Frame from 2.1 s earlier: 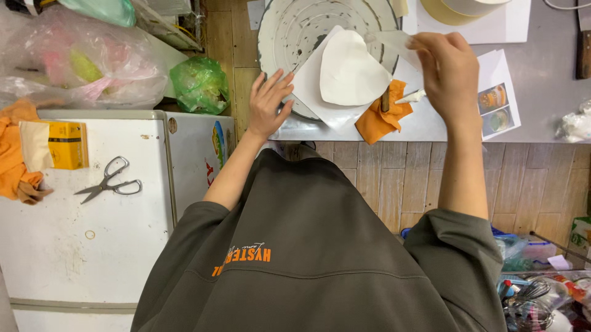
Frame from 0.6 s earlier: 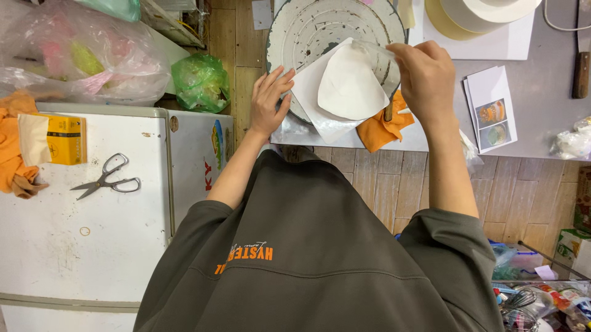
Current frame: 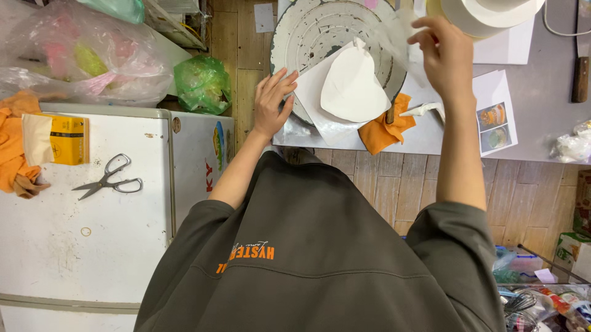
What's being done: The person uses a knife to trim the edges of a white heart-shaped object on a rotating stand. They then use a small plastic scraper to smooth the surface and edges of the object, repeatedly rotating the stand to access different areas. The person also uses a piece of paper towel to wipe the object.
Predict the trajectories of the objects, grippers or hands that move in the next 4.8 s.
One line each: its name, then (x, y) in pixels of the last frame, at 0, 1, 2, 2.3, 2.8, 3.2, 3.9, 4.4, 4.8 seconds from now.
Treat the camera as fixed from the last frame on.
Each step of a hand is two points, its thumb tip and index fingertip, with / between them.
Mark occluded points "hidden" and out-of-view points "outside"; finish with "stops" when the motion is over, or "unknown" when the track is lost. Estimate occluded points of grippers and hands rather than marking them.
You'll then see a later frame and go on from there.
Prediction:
round chipped white cake turntable: (339, 61) (338, 63) (335, 60) (338, 58) (338, 58) (342, 61) (341, 63) (335, 54) (339, 48)
white heart-shaped cake on a square board: (352, 86) (349, 91) (355, 89) (375, 72) (379, 54) (383, 55) (370, 50) (357, 39) (362, 29)
translucent plastic scraper sheet: (399, 37) (385, 56) (448, 52) (457, 97) (451, 118) (434, 91) (420, 85) (431, 70) (372, 69)
left hand: (292, 95)/(294, 87) (289, 94)/(293, 86) (301, 110)/(300, 97) (320, 129)/(324, 111) (337, 136)/(345, 112) (340, 136)/(345, 113) (342, 136)/(346, 109) (338, 142)/(347, 112) (306, 104)/(303, 69)
right hand: (424, 35)/(415, 28) (411, 64)/(402, 59) (466, 61)/(477, 47) (476, 92)/(484, 89) (471, 125)/(470, 125) (446, 103)/(440, 101) (431, 96)/(426, 95) (445, 79)/(452, 69) (389, 57)/(389, 51)

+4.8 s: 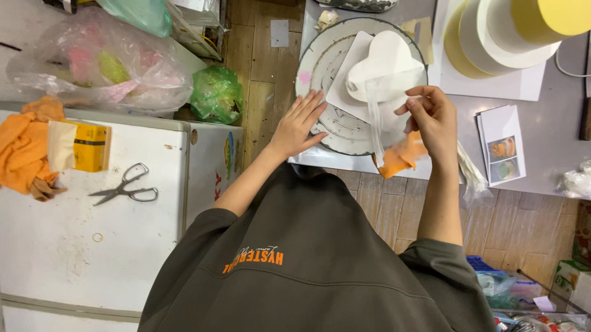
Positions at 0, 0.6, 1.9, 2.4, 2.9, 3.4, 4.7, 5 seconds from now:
round chipped white cake turntable: (361, 86) (357, 78) (351, 72) (351, 72) (350, 73) (350, 76) (349, 73) (348, 70)
white heart-shaped cake on a square board: (384, 70) (382, 67) (355, 55) (354, 54) (356, 55) (356, 58) (364, 67) (369, 64)
translucent plastic scraper sheet: (393, 109) (384, 90) (374, 100) (392, 82) (376, 84) (370, 85) (384, 70) (395, 67)
left hand: (328, 134)/(327, 104) (320, 125)/(325, 89) (290, 92)/(292, 100) (284, 84)/(292, 91) (281, 85)/(294, 99) (290, 99)/(302, 120) (265, 66)/(278, 67) (265, 69)/(276, 67)
right hand: (410, 100)/(410, 93) (397, 81)/(402, 76) (390, 95)/(400, 84) (403, 79)/(416, 68) (388, 81)/(402, 68) (384, 82)/(398, 66) (366, 57)/(380, 41) (411, 62)/(429, 44)

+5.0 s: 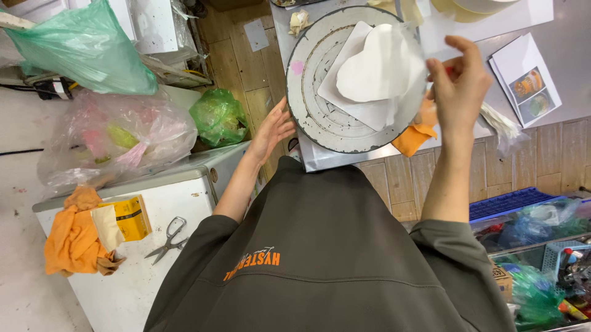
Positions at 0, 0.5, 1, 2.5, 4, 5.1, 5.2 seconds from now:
round chipped white cake turntable: (356, 79) (356, 79) (361, 78) (379, 64) (385, 63) (370, 62) (369, 63)
white heart-shaped cake on a square board: (377, 66) (377, 66) (361, 64) (368, 49) (374, 56) (375, 34) (373, 35)
translucent plastic scraper sheet: (408, 72) (412, 79) (453, 106) (408, 104) (434, 71) (427, 57) (428, 55)
left hand: (277, 110)/(284, 98) (279, 120)/(288, 108) (284, 109)/(292, 105) (332, 121)/(332, 118) (345, 126)/(354, 126) (297, 118)/(305, 106) (297, 118)/(304, 106)
right hand: (425, 62)/(440, 39) (435, 65)/(446, 46) (444, 131)/(493, 108) (423, 107)/(427, 104) (427, 82)/(436, 78) (420, 65)/(431, 62) (421, 63)/(432, 60)

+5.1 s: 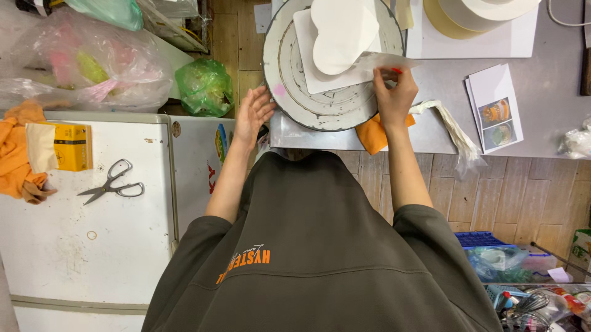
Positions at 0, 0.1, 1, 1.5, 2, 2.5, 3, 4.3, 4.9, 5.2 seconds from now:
white heart-shaped cake on a square board: (342, 31) (340, 32) (342, 40) (342, 38) (331, 40) (316, 49) (323, 62) (332, 65) (348, 56) (345, 52)
translucent plastic scraper sheet: (383, 64) (385, 62) (395, 74) (387, 60) (367, 74) (363, 80) (358, 89) (396, 87) (397, 80) (385, 88)
left hand: (248, 92)/(264, 87) (248, 92)/(263, 88) (254, 86)/(262, 82) (261, 95)/(273, 94) (289, 113)/(304, 121) (279, 106)/(302, 113) (258, 99)/(278, 102) (277, 112)/(301, 118) (257, 104)/(281, 103) (257, 104)/(288, 105)
right hand: (376, 70)/(386, 69) (377, 69)/(387, 68) (393, 96)/(395, 86) (375, 83)/(378, 72) (355, 95)/(357, 82) (353, 101)/(356, 89) (349, 107)/(354, 97) (388, 103)/(388, 97) (381, 102)/(382, 91) (372, 107)/(377, 97)

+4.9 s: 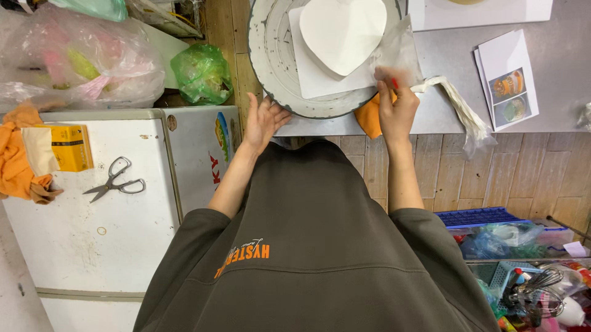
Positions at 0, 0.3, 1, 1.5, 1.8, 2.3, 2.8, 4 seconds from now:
white heart-shaped cake on a square board: (343, 32) (339, 28) (338, 27) (342, 26) (341, 26) (339, 27) (343, 33) (325, 33)
translucent plastic scraper sheet: (398, 55) (385, 66) (391, 82) (382, 69) (387, 62) (416, 22) (458, 61) (426, 83)
left hand: (248, 94)/(275, 89) (249, 94)/(283, 91) (251, 95)/(288, 95) (248, 97)/(282, 92) (249, 100)/(285, 95) (244, 100)/(280, 92) (232, 94)/(263, 84) (279, 85)/(286, 99)
right hand: (381, 82)/(382, 70) (372, 88)/(376, 76) (390, 96)/(391, 88) (384, 75)/(389, 73) (381, 65)/(384, 64) (414, 36)/(419, 34) (452, 57)/(461, 51) (453, 74)/(435, 67)

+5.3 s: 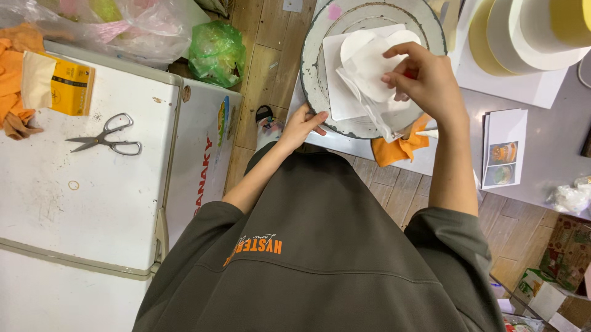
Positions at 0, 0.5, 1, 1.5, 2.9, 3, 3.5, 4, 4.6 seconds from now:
white heart-shaped cake on a square board: (379, 65) (377, 64) (383, 65) (389, 65) (395, 62) stops
translucent plastic scraper sheet: (377, 85) (386, 76) (409, 80) (407, 88) (394, 72) (396, 67) (384, 69) (395, 71) (391, 65)
left hand: (325, 113)/(323, 105) (327, 116)/(325, 109) (305, 100)/(310, 97) (303, 96)/(314, 97) (298, 93)/(309, 96) (298, 92)/(311, 95) (306, 99)/(317, 103) (294, 92)/(307, 92) (294, 91)/(309, 92)
right hand: (388, 78)/(391, 59) (404, 64)/(410, 44) (427, 65)/(438, 43) (421, 76)/(434, 57) (406, 59)/(418, 41) (409, 55)/(421, 36) (399, 55)/(412, 38) (410, 59)/(424, 41) (406, 54)/(419, 36)

